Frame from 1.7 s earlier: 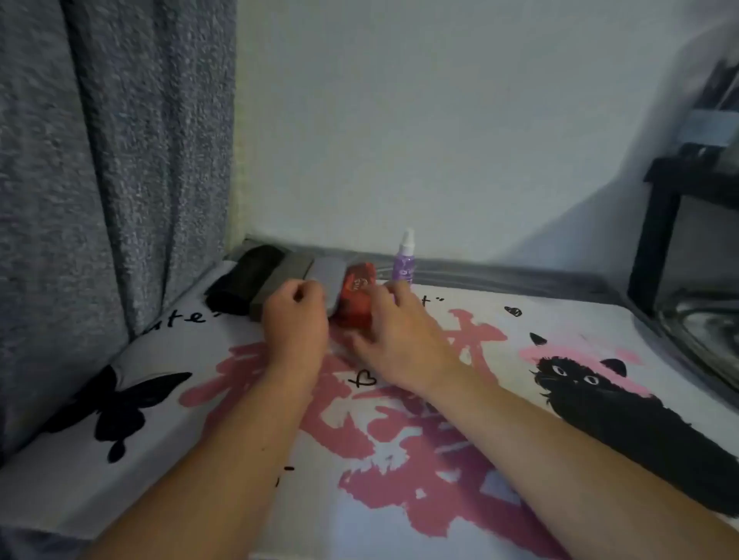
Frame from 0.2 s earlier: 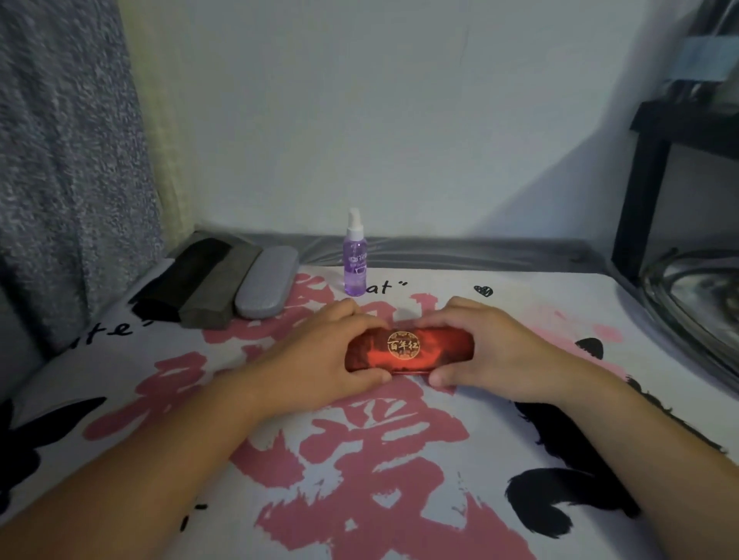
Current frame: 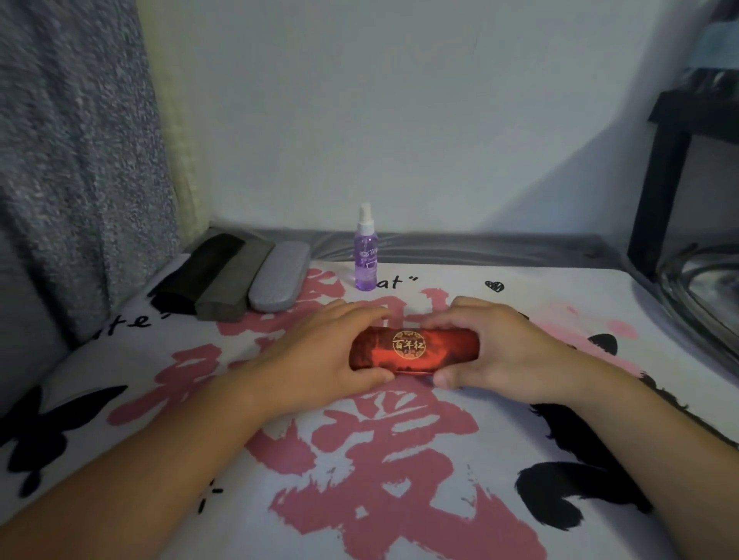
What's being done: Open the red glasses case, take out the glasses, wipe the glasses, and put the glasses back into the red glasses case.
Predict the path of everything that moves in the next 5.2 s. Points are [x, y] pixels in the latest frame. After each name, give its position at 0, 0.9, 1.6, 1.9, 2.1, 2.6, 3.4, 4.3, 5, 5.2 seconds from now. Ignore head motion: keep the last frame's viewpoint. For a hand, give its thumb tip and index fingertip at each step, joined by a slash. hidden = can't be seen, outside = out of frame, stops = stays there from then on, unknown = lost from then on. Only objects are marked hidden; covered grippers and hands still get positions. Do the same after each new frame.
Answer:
red glasses case: [413, 349] [414, 347] [404, 320] [403, 321] [394, 323] [278, 316] stops
brown-framed glasses: hidden [407, 351] [404, 333] [403, 334] [392, 334] [345, 333] [452, 238] [461, 261] [498, 337] [497, 337]
left hand: [397, 375]/[399, 307] [394, 380]/[398, 283] [391, 356]/[376, 256] [379, 354]/[377, 264] [370, 362]/[374, 273] [257, 356]/[243, 270] [384, 254]/[409, 255] [398, 278]/[411, 266] [426, 336]/[449, 335] [426, 330]/[443, 332]
right hand: [431, 377]/[413, 319] [440, 334]/[425, 321] [464, 331]/[453, 327] [458, 333]/[448, 330] [450, 327]/[438, 326] [405, 307]/[391, 309] [508, 250]/[495, 245] [522, 235]/[506, 253] [531, 272]/[530, 311] [537, 271]/[529, 302]

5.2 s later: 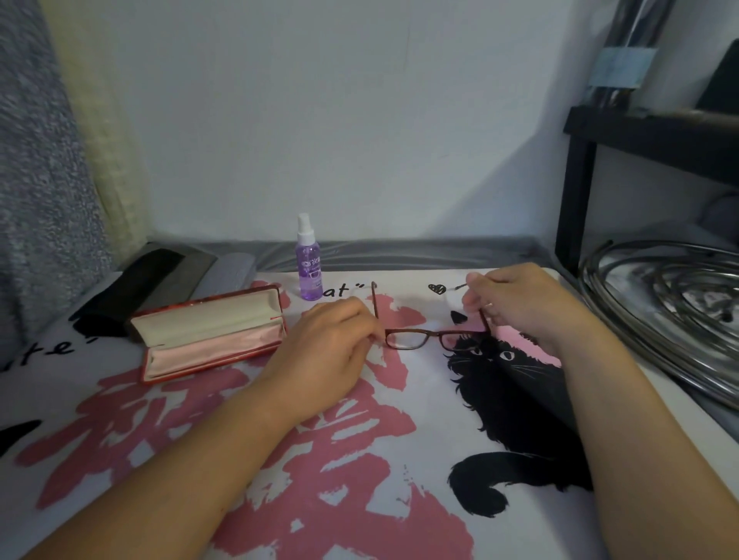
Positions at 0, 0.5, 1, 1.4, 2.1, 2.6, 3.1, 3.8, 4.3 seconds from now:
red glasses case: [211, 335] [207, 334] [179, 338] [148, 343] [123, 365] stops
pink cleaning cloth: [214, 351] [214, 351] [186, 356] [200, 326] [312, 391] [311, 395] [307, 403] [244, 373] [193, 365]
left hand: [366, 335]/[382, 336] [147, 346]/[168, 344] [161, 351]/[184, 347] [144, 335]/[166, 327] [318, 411]/[316, 369] [308, 400]/[325, 357] [294, 351]/[303, 354] [232, 265]/[236, 280] [150, 276]/[159, 284]
right hand: [467, 272]/[462, 302] [351, 314]/[335, 306] [226, 344]/[226, 350] [249, 267]/[240, 291] [312, 338]/[305, 332] [310, 338]/[302, 330] [303, 351]/[296, 340] [299, 325]/[279, 315] [287, 310]/[283, 326]

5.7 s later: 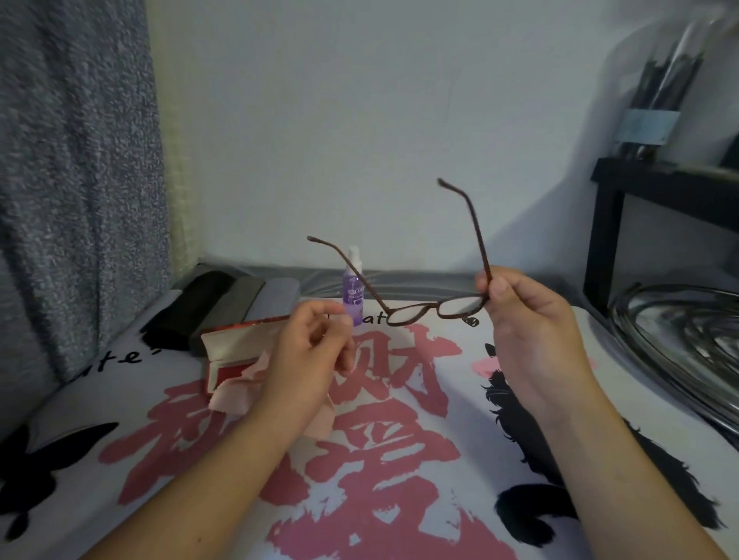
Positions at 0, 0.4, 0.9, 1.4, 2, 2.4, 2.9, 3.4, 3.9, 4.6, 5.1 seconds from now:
brown-framed glasses: [435, 307] [416, 320] [354, 350] [375, 376] [400, 386] [400, 387] [403, 381] [353, 298] [355, 296] [358, 297] [365, 296]
purple spray bottle: [352, 289] [352, 289] [352, 289] [466, 294] [470, 308] [472, 316] [463, 334] [460, 331] [404, 349] [416, 347] [424, 365]
left hand: [347, 318]/[353, 308] [346, 319]/[362, 316] [309, 297]/[321, 290] [342, 322]/[356, 315] [357, 337]/[371, 337] [356, 342]/[370, 340] [354, 350]/[365, 339] [296, 296]/[302, 282] [307, 303]/[309, 291] [310, 307]/[318, 298] [319, 312]/[332, 306]
right hand: [490, 280]/[477, 284] [479, 289]/[468, 290] [388, 274]/[383, 265] [446, 245]/[446, 269] [446, 312]/[458, 318] [454, 326]/[469, 318] [461, 282]/[446, 284] [459, 287]/[442, 284] [409, 307]/[390, 304] [397, 311]/[387, 334] [411, 289]/[396, 365]

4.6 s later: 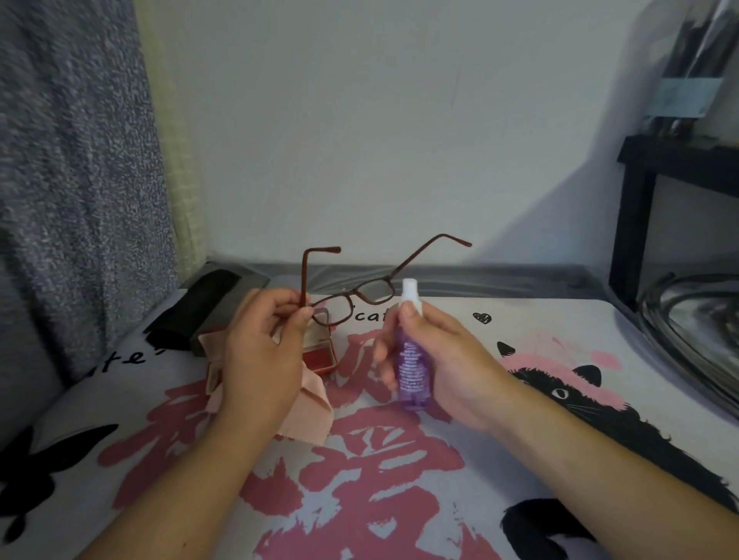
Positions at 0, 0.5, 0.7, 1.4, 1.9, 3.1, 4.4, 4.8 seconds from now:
brown-framed glasses: [352, 296] [360, 295] [373, 295] [373, 296] [383, 309] [432, 430] [363, 482] [343, 470]
purple spray bottle: [413, 350] [418, 370] [419, 378] [447, 359] [465, 358] outside [540, 355] [439, 263]
left hand: [305, 307]/[311, 298] [314, 312]/[326, 305] [325, 323]/[337, 309] [324, 322]/[332, 311] [330, 328]/[338, 315] [379, 453]/[386, 436] [293, 460]/[309, 440] [279, 437]/[289, 425]
right hand: [394, 310]/[384, 335] [408, 287]/[392, 369] [401, 290]/[392, 382] [433, 274]/[418, 354] [437, 286]/[433, 347] [480, 429]/outside [516, 342]/[513, 318] [428, 261]/[433, 253]

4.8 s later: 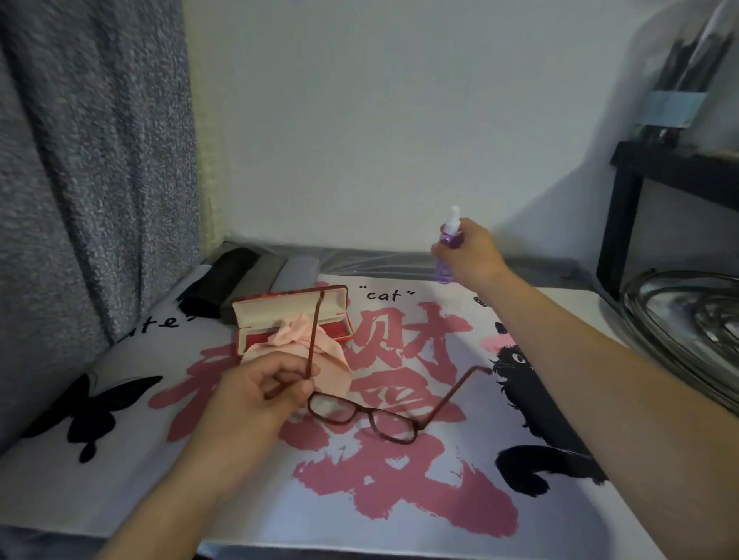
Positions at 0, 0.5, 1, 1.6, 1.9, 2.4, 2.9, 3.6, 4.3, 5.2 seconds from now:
brown-framed glasses: [365, 413] [363, 410] [357, 409] [350, 414] [374, 397] [448, 375] [433, 379] stops
pink cleaning cloth: [303, 350] [303, 350] [303, 350] [314, 358] [445, 313] [451, 340] [424, 361] [403, 369] [397, 369] [406, 373]
purple spray bottle: [448, 247] [460, 263] [461, 259] [463, 266] stops
left hand: [309, 387]/[321, 374] [308, 384]/[317, 367] [304, 382]/[315, 366] [301, 377]/[310, 361] [335, 348]/[336, 335] [407, 336]/[414, 324] [402, 329]/[411, 314] [408, 331]/[415, 315] [403, 334]/[415, 317] [405, 339]/[414, 322]
right hand: [437, 246]/[441, 239] [444, 298]/[448, 287] [427, 296]/[434, 286] [330, 356]/[342, 353] [441, 245]/[454, 268] [435, 308]/[445, 327] [412, 348]/[415, 338] [391, 359]/[385, 353] [389, 372]/[385, 363] [396, 350]/[402, 363]

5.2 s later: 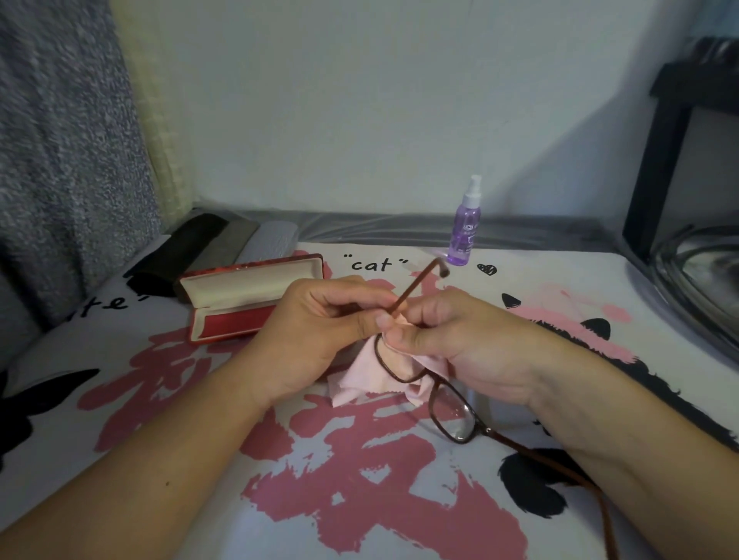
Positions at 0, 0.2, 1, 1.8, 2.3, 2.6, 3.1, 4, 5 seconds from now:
brown-framed glasses: [428, 374] [441, 383] [410, 385] [406, 392] [428, 361] [413, 363] [419, 376] [416, 366] [421, 378]
pink cleaning cloth: [383, 369] [384, 374] [377, 384] [372, 388] [385, 355] [474, 284] [400, 343] [401, 335] [376, 375]
left hand: [387, 321]/[399, 298] [400, 322]/[413, 303] [382, 312]/[398, 296] [379, 316]/[391, 298] [382, 303]/[392, 283] [374, 300]/[386, 283] [369, 297]/[379, 279] [377, 306]/[384, 283] [391, 312]/[400, 292]
right hand: [377, 334]/[383, 352] [364, 362]/[367, 349] [390, 380]/[376, 372] [386, 385]/[373, 368] [375, 332]/[378, 298] [474, 238]/[475, 241] [394, 283]/[411, 277] [411, 302]/[393, 291] [379, 363]/[371, 352]

